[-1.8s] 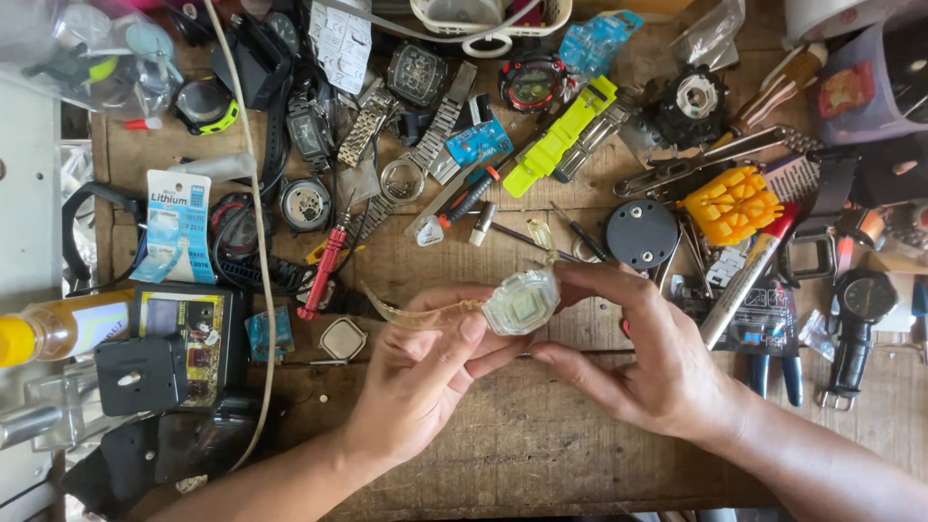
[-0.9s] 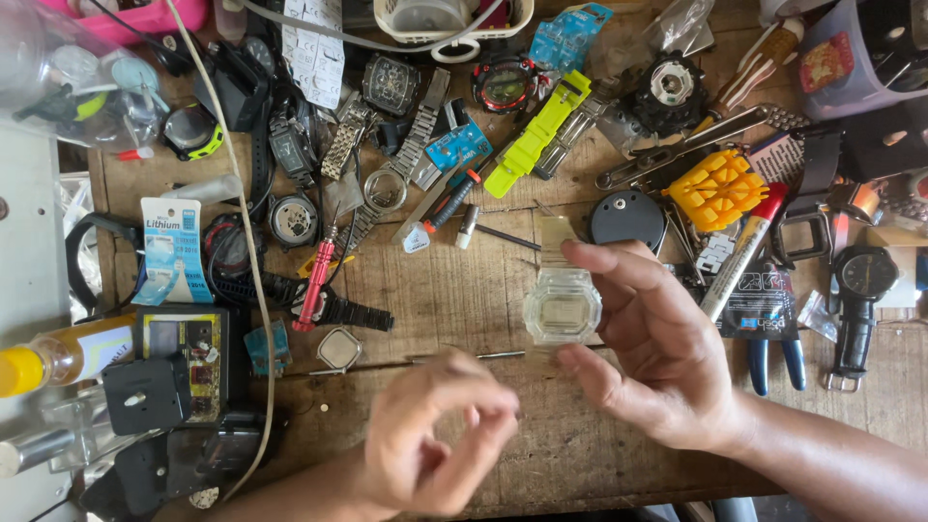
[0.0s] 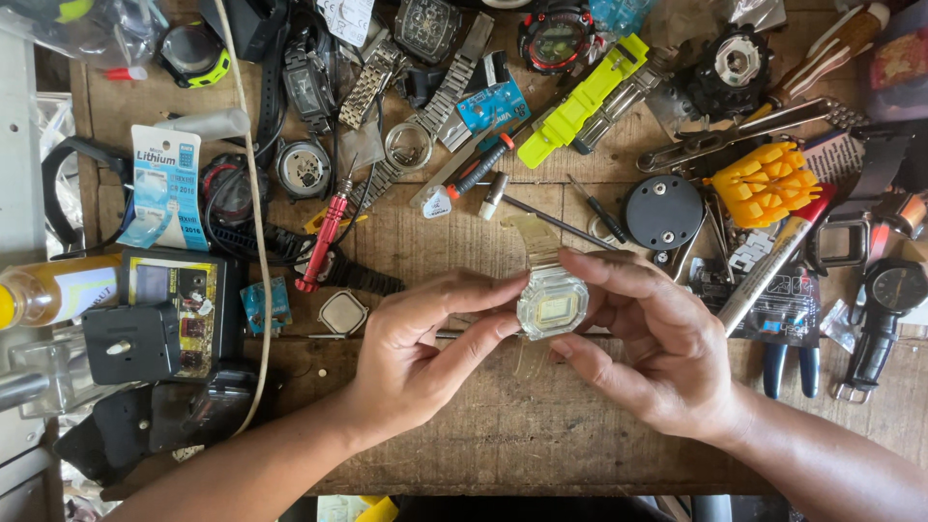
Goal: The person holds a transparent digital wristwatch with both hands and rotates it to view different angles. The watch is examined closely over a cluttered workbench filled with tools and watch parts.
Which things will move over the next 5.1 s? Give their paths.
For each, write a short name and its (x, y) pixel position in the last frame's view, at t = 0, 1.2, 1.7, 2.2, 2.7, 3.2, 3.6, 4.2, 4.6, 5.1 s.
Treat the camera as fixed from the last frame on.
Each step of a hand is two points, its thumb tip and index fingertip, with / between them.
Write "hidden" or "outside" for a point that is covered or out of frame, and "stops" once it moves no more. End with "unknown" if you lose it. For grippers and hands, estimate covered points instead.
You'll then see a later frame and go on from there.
transparent digital wristwatch: (552, 304) (545, 300) (544, 290) (541, 290) (540, 284) (546, 293) stops
left hand: (514, 328)/(521, 280) (515, 333)/(511, 310) (521, 338)/(504, 257) (516, 335)/(507, 273) (516, 333)/(510, 266) (517, 336)/(508, 267) (513, 341)/(510, 279) (513, 337)/(510, 271) (511, 337)/(514, 274) (514, 336)/(516, 277)
right hand: (565, 355)/(573, 260) (556, 344)/(567, 252) (564, 344)/(596, 275) (564, 334)/(586, 281) (563, 332)/(583, 272) (589, 312)/(590, 259) (593, 324)/(593, 279) (593, 322)/(583, 277) stops

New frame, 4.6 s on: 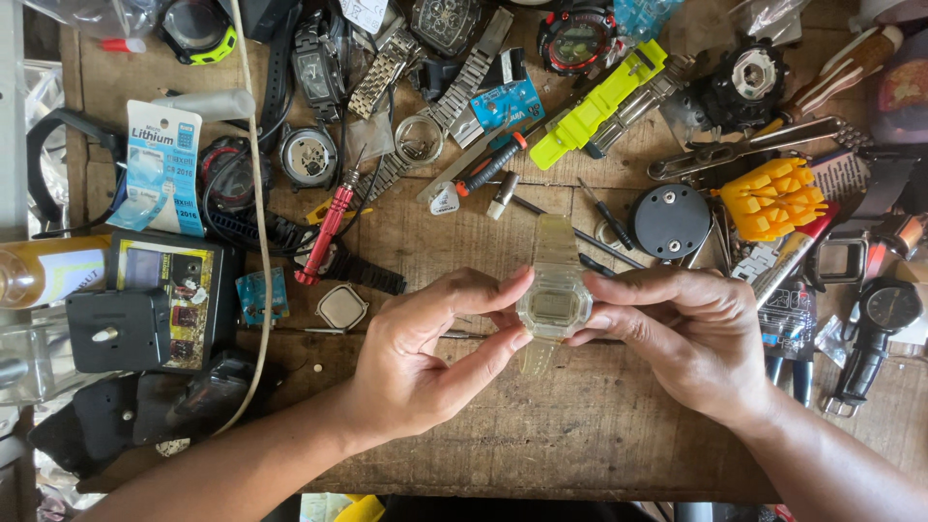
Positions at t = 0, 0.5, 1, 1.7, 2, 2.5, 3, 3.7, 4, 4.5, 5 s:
left hand: (521, 339)/(528, 276) (524, 339)/(530, 279) (514, 329)/(532, 271) (505, 337)/(511, 300) (505, 332)/(509, 302) (504, 331)/(511, 300) (505, 332)/(517, 291) (506, 335)/(515, 296) (504, 337)/(512, 299) (505, 331)/(515, 288) (511, 326)/(521, 270)
right hand: (601, 331)/(594, 287) (601, 330)/(592, 288) (583, 351)/(596, 284) (588, 360)/(594, 294) (585, 360)/(593, 294) (583, 358)/(596, 297) (582, 359)/(597, 293) (584, 356)/(599, 293) (583, 357)/(598, 295) (583, 355)/(596, 287) (582, 348)/(594, 283)

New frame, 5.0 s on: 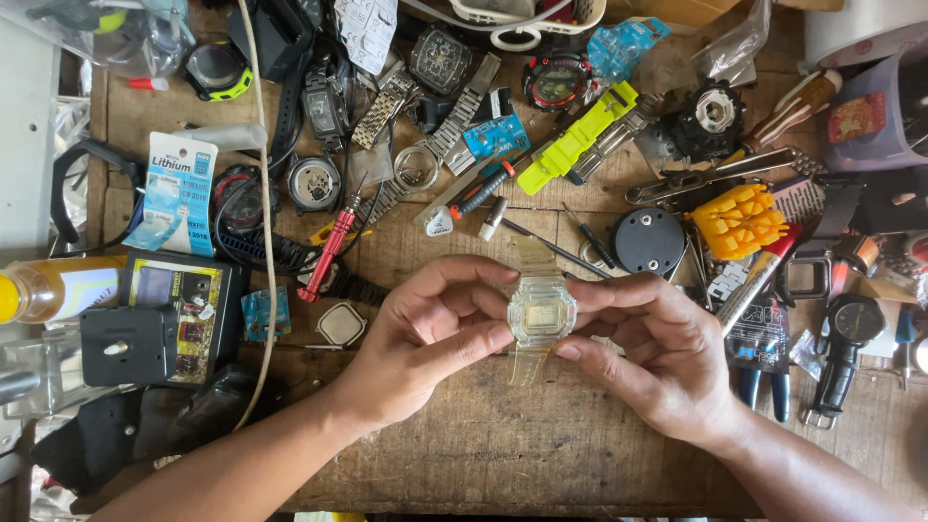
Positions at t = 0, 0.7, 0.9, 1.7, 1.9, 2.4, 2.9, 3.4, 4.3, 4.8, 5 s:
left hand: (503, 337)/(512, 285) (501, 329)/(509, 263) (500, 328)/(518, 244) (497, 331)/(524, 251) (499, 331)/(525, 249) (500, 335)/(528, 253) (500, 341)/(527, 255) (503, 341)/(516, 248) (491, 338)/(516, 248) (494, 337)/(519, 255) (494, 342)/(514, 249)
right hand: (571, 361)/(581, 299) (566, 354)/(569, 295) (565, 352)/(566, 293) (561, 349)/(559, 289) (561, 349)/(563, 289) (559, 351)/(559, 290) (558, 352)/(559, 292) (558, 346)/(570, 305) (559, 349)/(576, 298) (562, 351)/(581, 286) (565, 346)/(585, 318)

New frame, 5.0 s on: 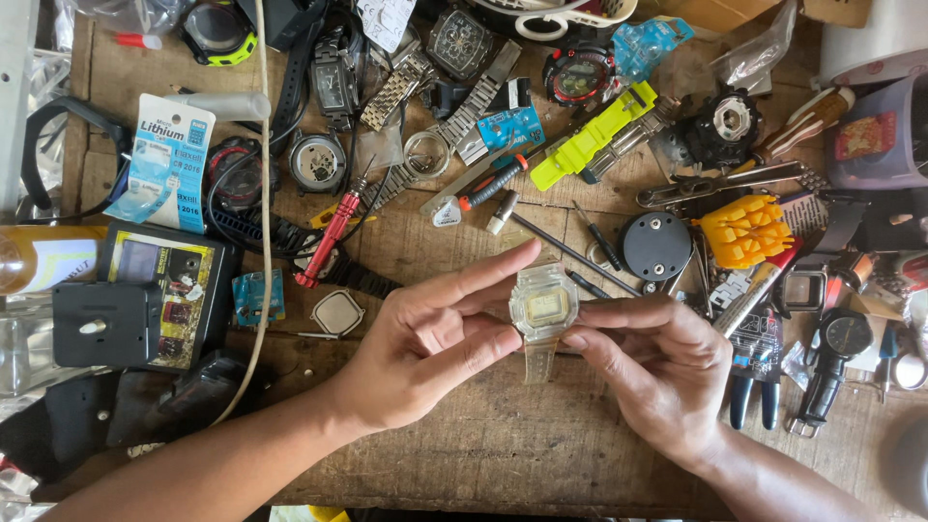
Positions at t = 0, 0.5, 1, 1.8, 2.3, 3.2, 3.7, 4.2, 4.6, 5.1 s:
right hand: (573, 347)/(594, 319) (572, 340)/(589, 318) (567, 349)/(581, 299) (563, 346)/(581, 294) stops

